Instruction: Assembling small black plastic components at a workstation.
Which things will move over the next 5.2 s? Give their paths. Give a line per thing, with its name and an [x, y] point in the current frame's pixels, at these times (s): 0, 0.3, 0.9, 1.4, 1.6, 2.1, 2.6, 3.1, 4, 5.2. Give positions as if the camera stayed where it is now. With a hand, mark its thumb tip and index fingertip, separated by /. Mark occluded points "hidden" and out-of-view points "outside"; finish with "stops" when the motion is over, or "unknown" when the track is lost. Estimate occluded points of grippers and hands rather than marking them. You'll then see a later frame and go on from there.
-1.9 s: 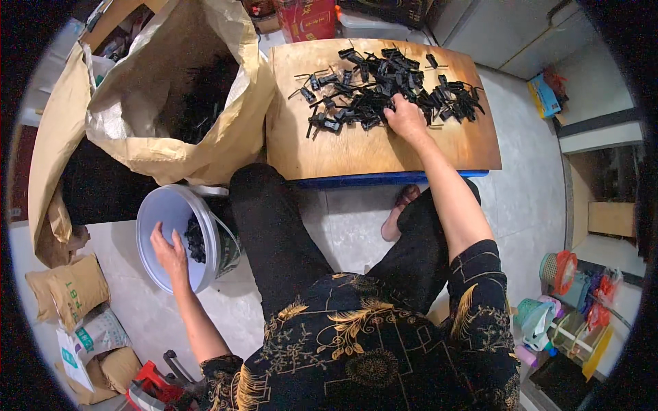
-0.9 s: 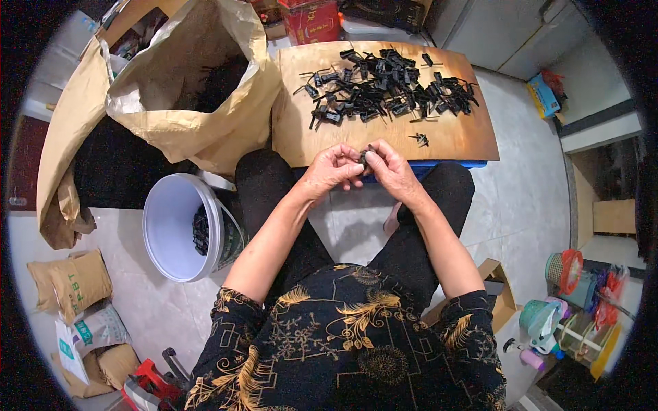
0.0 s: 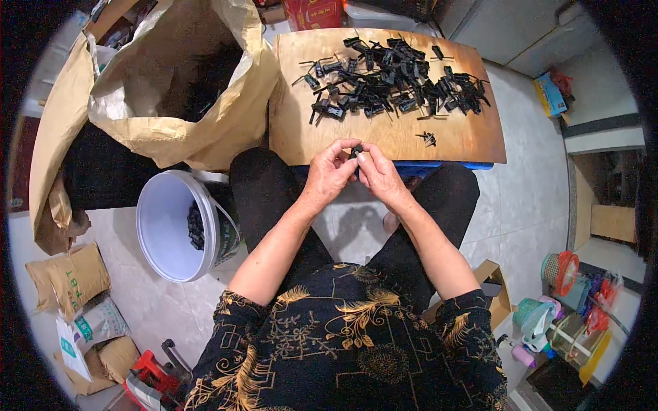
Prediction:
black plastic component: [356, 152] [351, 152] [341, 144] [357, 161] [358, 162] [347, 156] [349, 156] [335, 142] hidden hidden
black plastic component: hidden hidden hidden hidden hidden hidden hidden hidden [372, 134] [354, 160]
thin metal pick tool: hidden hidden [377, 146] [376, 151] [374, 151] [383, 138] [389, 128] [395, 119] hidden hidden
left hand: [357, 162]/[359, 147] [353, 159]/[356, 141] [341, 149]/[337, 132] [356, 166]/[359, 147] [357, 168]/[360, 149] [354, 165]/[355, 148] [356, 164]/[353, 153] [345, 144]/[341, 140] [360, 161]/[345, 135] [364, 169]/[358, 157]
right hand: [360, 155]/[354, 151] [357, 151]/[351, 147] [366, 151]/[361, 150] [366, 155]/[366, 158] [363, 157]/[364, 160] [359, 156]/[356, 168] [356, 160]/[357, 170] [383, 122]/[392, 121] [391, 136]/[399, 151] [365, 162]/[366, 174]

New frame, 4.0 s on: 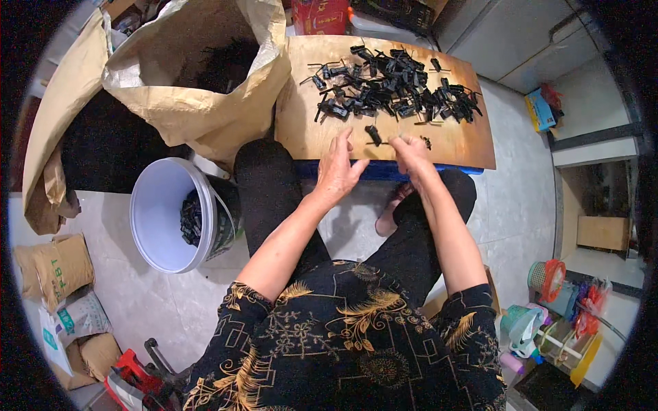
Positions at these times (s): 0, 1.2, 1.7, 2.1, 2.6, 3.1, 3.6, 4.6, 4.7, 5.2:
black plastic component: [373, 135] [356, 157] [356, 160] [355, 155] [344, 150] [360, 162] [363, 163] [359, 148] [356, 148] hidden
thin metal pick tool: hidden hidden hidden hidden hidden [382, 153] [380, 155] hidden hidden [377, 107]
left hand: [361, 159]/[349, 134] [365, 166]/[360, 155] [359, 168]/[356, 154] [360, 161]/[356, 148] [347, 149]/[350, 139] [359, 157]/[368, 148] [368, 168]/[374, 156] [358, 154]/[361, 139] [355, 154]/[359, 139] [223, 155]/[217, 134]
right hand: [391, 137]/[398, 152] [367, 160]/[366, 171] [362, 162]/[364, 168] [361, 157]/[361, 164] [364, 160]/[356, 161] [371, 155]/[365, 154] [369, 155]/[364, 162] [363, 150]/[355, 148] [360, 148]/[356, 151] [364, 111]/[371, 102]

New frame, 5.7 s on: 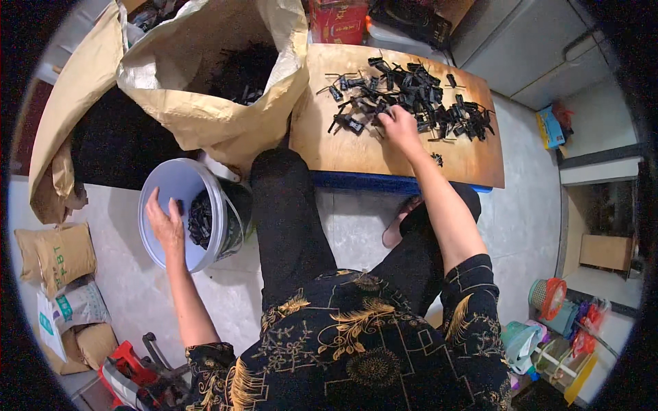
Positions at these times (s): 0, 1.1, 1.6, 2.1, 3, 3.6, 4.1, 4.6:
black plastic component: [381, 109] [379, 174] [370, 168] [367, 168] [369, 176] [368, 182] [365, 176] [360, 171]
left hand: [167, 201]/[157, 188] [378, 181]/[377, 165] [371, 176]/[373, 163] [366, 173]/[370, 159] [369, 177]/[375, 162] [375, 196]/[379, 172] [372, 185]/[370, 172] [366, 180]/[363, 169]
right hand: [381, 117]/[388, 115] [382, 178]/[375, 170] [375, 170]/[368, 164] [371, 167]/[364, 164] [382, 171]/[379, 172] [372, 180]/[371, 184] [376, 180]/[373, 190] [369, 175]/[368, 181]

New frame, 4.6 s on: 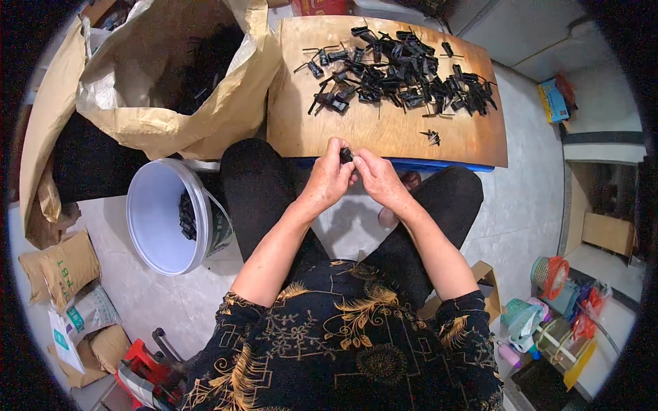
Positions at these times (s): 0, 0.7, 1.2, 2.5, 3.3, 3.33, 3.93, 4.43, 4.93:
black plastic component: [345, 155] [327, 141] [333, 142] [349, 155] [342, 144] [340, 143] [334, 158] [329, 168] [333, 174]
black plastic component: hidden hidden hidden hidden hidden hidden hidden [360, 93] [369, 115]
thin metal pick tool: hidden hidden [353, 130] hidden hidden hidden [350, 90] [366, 99] [384, 111]
left hand: [353, 164]/[349, 152] [334, 139]/[328, 133] [340, 146]/[338, 132] [360, 162]/[354, 150] [345, 151]/[336, 140] [342, 149]/[333, 138] [329, 135]/[333, 141] [328, 147]/[332, 142] [336, 135]/[344, 137]
right hand: [356, 159]/[355, 165] [342, 113]/[348, 101] [352, 132]/[346, 138] [360, 157]/[358, 167] [348, 145]/[348, 151] [346, 142]/[346, 147] [347, 109]/[355, 100] [362, 96]/[366, 104] [374, 124]/[372, 113]

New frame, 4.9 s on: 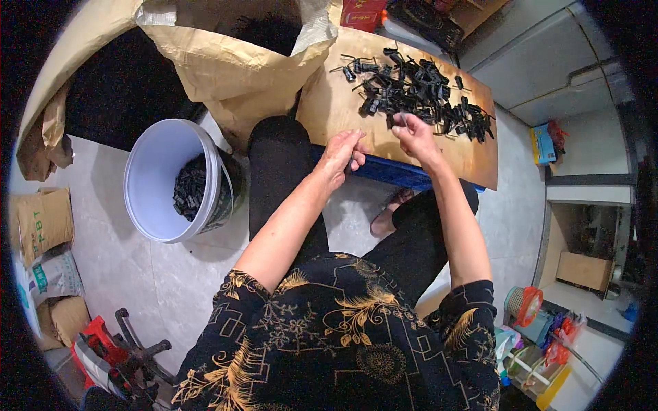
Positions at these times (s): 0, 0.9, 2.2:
black plastic component: [350, 166] [360, 177] hidden
black plastic component: [391, 121] [387, 159] [373, 150]
left hand: [360, 132]/[365, 137] [385, 158]/[386, 153] [374, 153]/[378, 144]
right hand: [394, 129]/[393, 121] [396, 166]/[393, 151] [378, 151]/[371, 149]

